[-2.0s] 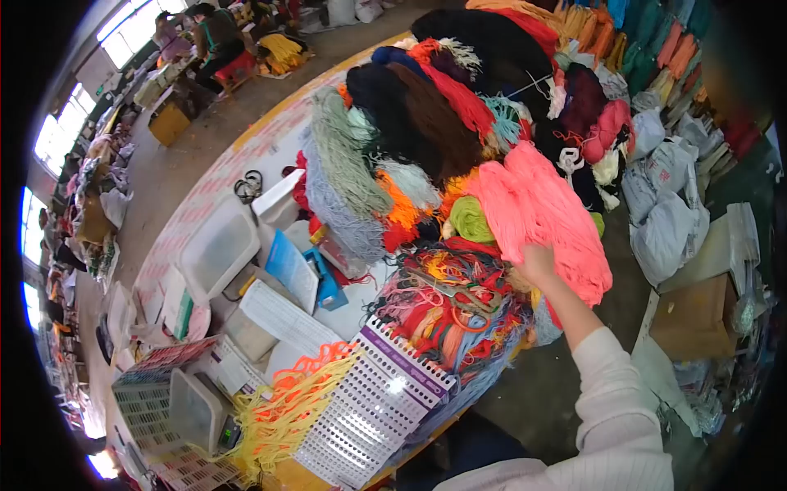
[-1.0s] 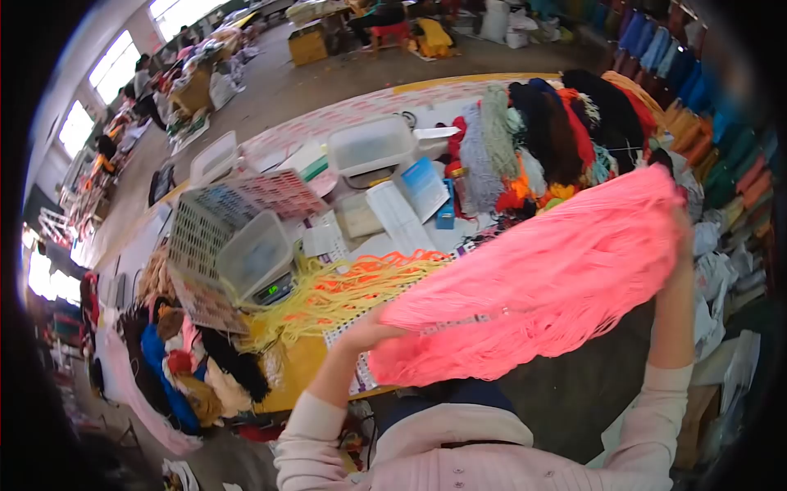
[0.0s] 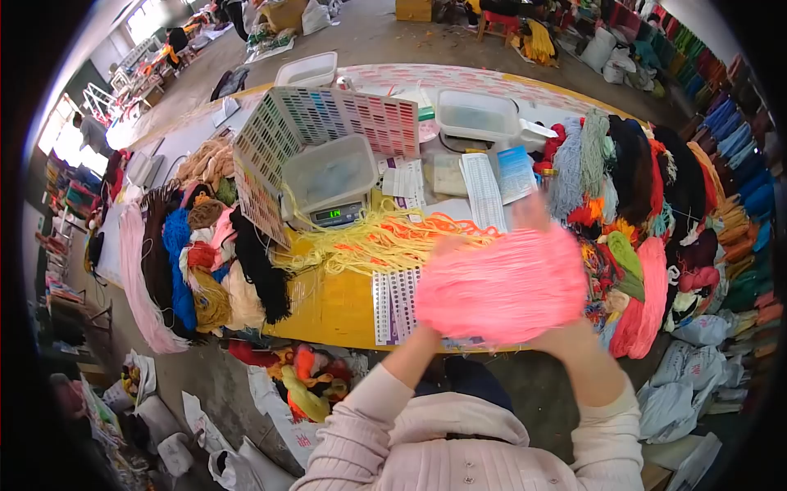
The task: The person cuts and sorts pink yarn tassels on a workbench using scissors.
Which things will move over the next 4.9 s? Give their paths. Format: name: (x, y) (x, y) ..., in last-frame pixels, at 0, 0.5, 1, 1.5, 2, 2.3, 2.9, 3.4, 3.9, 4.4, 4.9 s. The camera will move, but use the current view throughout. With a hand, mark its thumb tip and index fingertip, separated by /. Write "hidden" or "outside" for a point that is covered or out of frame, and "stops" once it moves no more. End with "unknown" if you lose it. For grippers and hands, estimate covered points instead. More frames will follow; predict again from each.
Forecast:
pink yarn skein: (502, 285) (469, 283) (460, 313) (467, 275) (413, 267) (411, 246) (482, 239) (482, 272) (508, 280) (497, 277) (519, 279)
scissors with orange and green handles: (590, 275) (590, 275) (590, 275) (590, 275) (595, 265) (637, 275) (511, 336) (515, 320) (516, 321) (523, 335) (535, 321)
left hand: (482, 278)/(470, 251) (343, 253)/(331, 226) (409, 290)/(383, 231) (429, 211)/(415, 186) (308, 226)/(336, 192) (360, 202)/(358, 152) (486, 216)/(459, 174) (460, 260)/(470, 247) (503, 267)/(507, 260) (489, 258)/(497, 255) (516, 258)/(520, 257)
right hand: (502, 290)/(515, 224) (600, 249)/(606, 215) (588, 263)/(589, 248) (589, 279)/(584, 273) (596, 275)/(604, 258) (639, 291)/(643, 268) (530, 332)/(497, 345) (530, 322)/(507, 330) (521, 321)/(509, 331) (529, 333)/(520, 351) (547, 313)/(532, 335)

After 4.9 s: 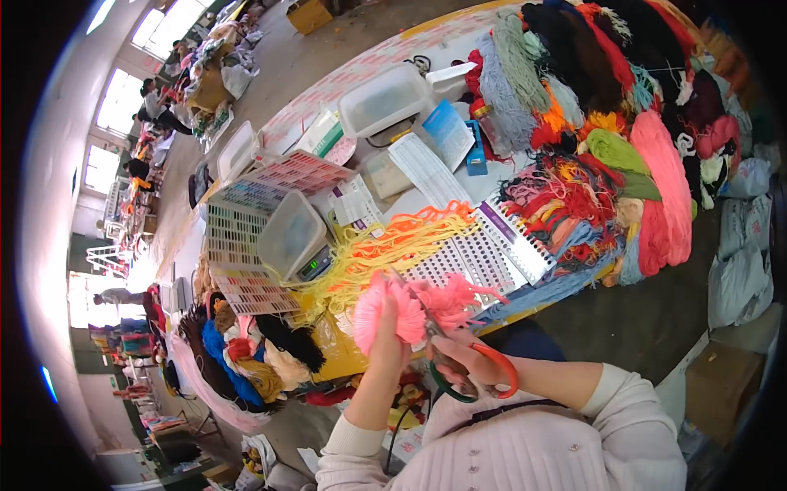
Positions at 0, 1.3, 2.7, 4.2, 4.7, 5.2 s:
pink yarn skein: (406, 309) (412, 311) (277, 400) (322, 432) (339, 419) (333, 431)
scissors with orange and green handles: (445, 344) (444, 348) (317, 441) (365, 465) (362, 470) (334, 453)
left hand: (385, 295)/(407, 280) (385, 312)/(404, 286) (238, 399)/(239, 374) (316, 401)/(290, 389) (339, 392)/(316, 380) (327, 394)/(299, 384)
right hand: (439, 342)/(439, 363) (437, 356)/(428, 357) (377, 436)/(357, 414) (399, 476)/(398, 444) (398, 479)/(397, 448) (371, 445)/(373, 438)

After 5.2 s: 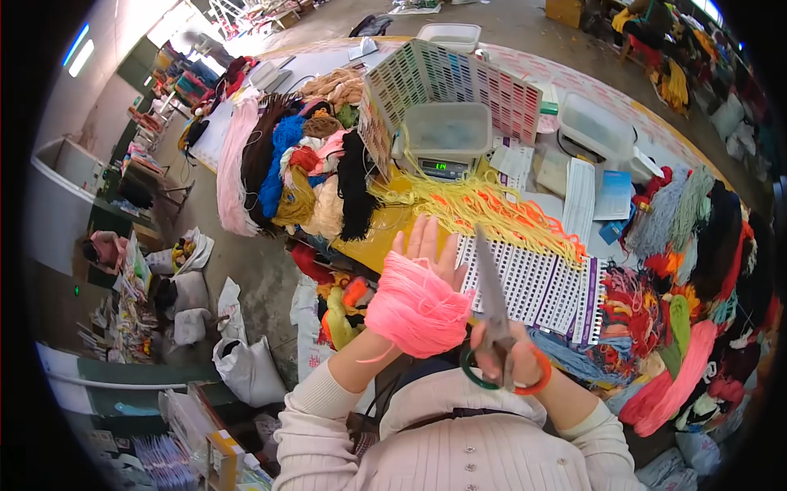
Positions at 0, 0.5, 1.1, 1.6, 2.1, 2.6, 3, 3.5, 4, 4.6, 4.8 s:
pink yarn skein: (418, 307) (292, 263) (412, 316) (487, 288) (523, 273) (566, 280) (571, 289) (487, 342) (358, 375) (299, 378) (307, 376)
scissors with orange and green handles: (499, 331) (444, 311) (491, 308) (595, 308) (576, 332) (602, 307) (648, 307) (634, 323) stops
left hand: (455, 270)/(446, 238) (157, 116)/(198, 105) (435, 311)/(441, 290) (466, 259)/(482, 265) (528, 257)/(536, 259) (560, 255)/(579, 261) (552, 288)/(552, 286) (498, 368)/(503, 354) (333, 331)/(369, 318) (278, 325)/(305, 319) (299, 308)/(311, 307)
right hand: (532, 347)/(473, 345) (443, 335)/(422, 318) (470, 343)/(464, 304) (562, 306)/(585, 289) (587, 348)/(560, 352) (608, 306)/(584, 324) (639, 321)/(649, 316) (537, 320)/(522, 300) (467, 339)/(457, 347) (329, 368)/(317, 350) (339, 394)/(316, 364)

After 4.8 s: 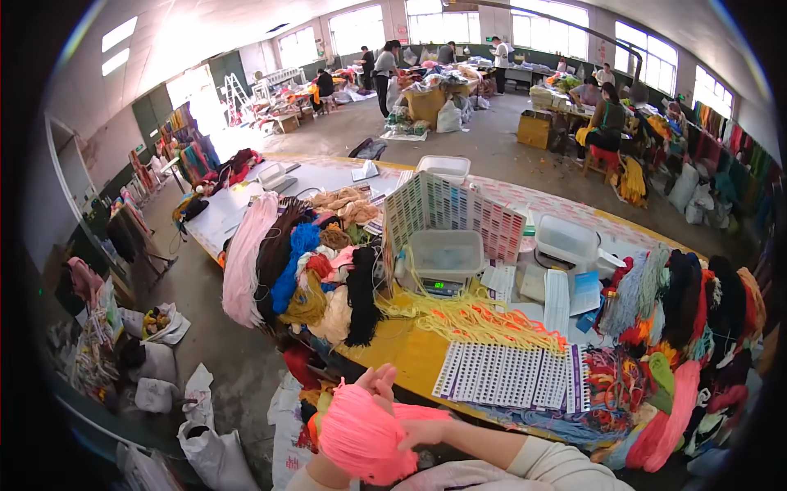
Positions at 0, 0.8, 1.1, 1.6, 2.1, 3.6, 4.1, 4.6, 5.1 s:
pink yarn skein: (366, 436) (405, 411) (414, 425) (391, 398) (365, 389) (523, 371) (519, 379) (490, 377) (481, 369)
left hand: (367, 374)/(387, 369) (410, 418)/(409, 412) (379, 439)/(410, 438) (327, 386)/(385, 357) (332, 382)/(366, 337) (493, 371)/(513, 366) (498, 398)/(510, 396) (487, 389)/(485, 400) (486, 362)/(513, 369)
right hand: (396, 451)/(365, 431) (408, 415)/(383, 424) (389, 421)/(381, 433) (440, 427)/(423, 422) (401, 402)/(387, 397) (527, 409)/(521, 395) (643, 337)/(644, 319) (604, 349)/(606, 338) (512, 375)/(506, 376)

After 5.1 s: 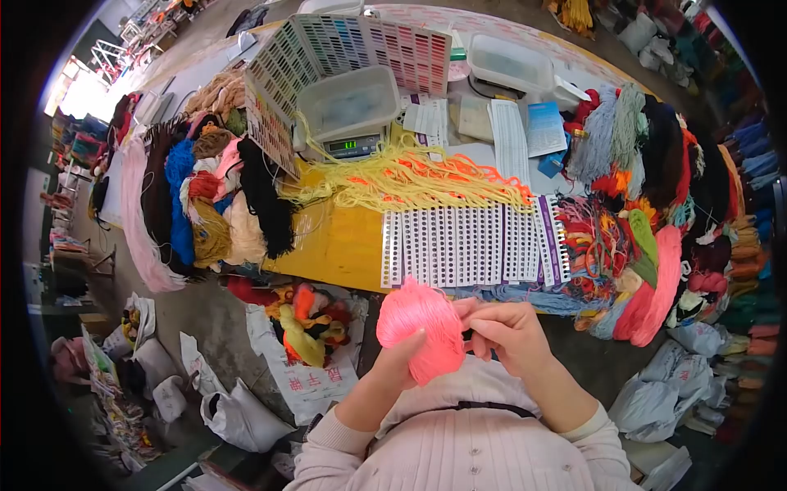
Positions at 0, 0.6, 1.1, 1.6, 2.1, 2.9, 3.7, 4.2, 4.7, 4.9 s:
pink yarn skein: (421, 327) (422, 333) (429, 334) (439, 333) (453, 335) (468, 326) (474, 324) (481, 327) (474, 330) (472, 327)
left hand: (423, 331)/(473, 306) (447, 338)/(473, 314) (452, 331)/(472, 311) (461, 329)/(482, 313) (474, 333)/(489, 314) (485, 324)/(497, 310) (494, 323)/(501, 308) (474, 320)/(498, 303) (476, 328)/(503, 303) (494, 330)/(505, 306)
right hand: (473, 327)/(464, 328) (470, 343)/(461, 340) (479, 345)/(470, 340) (496, 343)/(488, 342) (492, 341)/(483, 339) (509, 329)/(501, 331) (509, 330)/(500, 328) (531, 328)/(522, 326) (507, 328)/(509, 341) (510, 330)/(507, 339)

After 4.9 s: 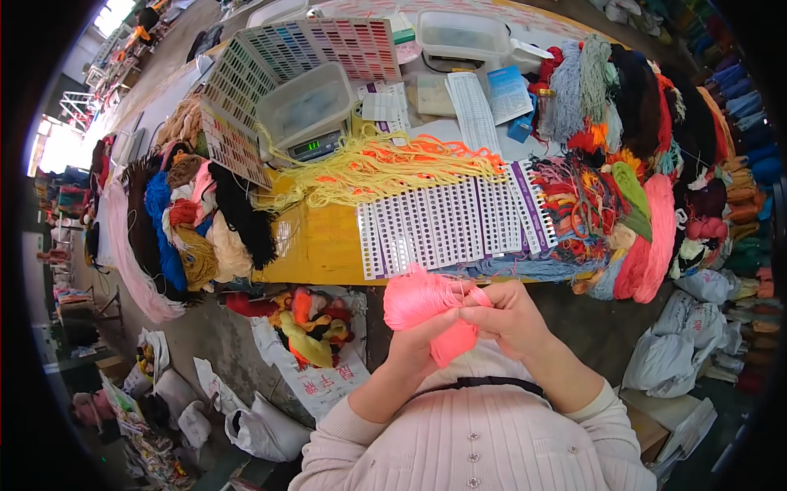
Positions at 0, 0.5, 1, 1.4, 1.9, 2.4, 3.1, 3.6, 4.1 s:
pink yarn skein: (427, 312) (431, 308) (433, 304) (422, 300) (383, 283) (295, 304) (321, 241) (334, 233) (324, 213)
thin bunch of pink yarn strands: hidden hidden hidden hidden (472, 279) (577, 219) (425, 192) (423, 190) (397, 188)
left hand: (450, 313)/(463, 285) (452, 305)/(463, 286) (440, 297)/(461, 280) (436, 286)/(452, 273) (389, 273)/(395, 262) (222, 321)/(227, 317) (365, 222)/(365, 231) (361, 217)/(366, 225) (333, 209)/(347, 203)
right hand: (467, 310)/(465, 320) (471, 306)/(466, 311) (482, 287)/(470, 291) (457, 287)/(451, 290) (507, 270)/(510, 274) (663, 188)/(664, 192) (366, 217)/(367, 208) (363, 224)/(363, 208) (361, 215)/(362, 208)

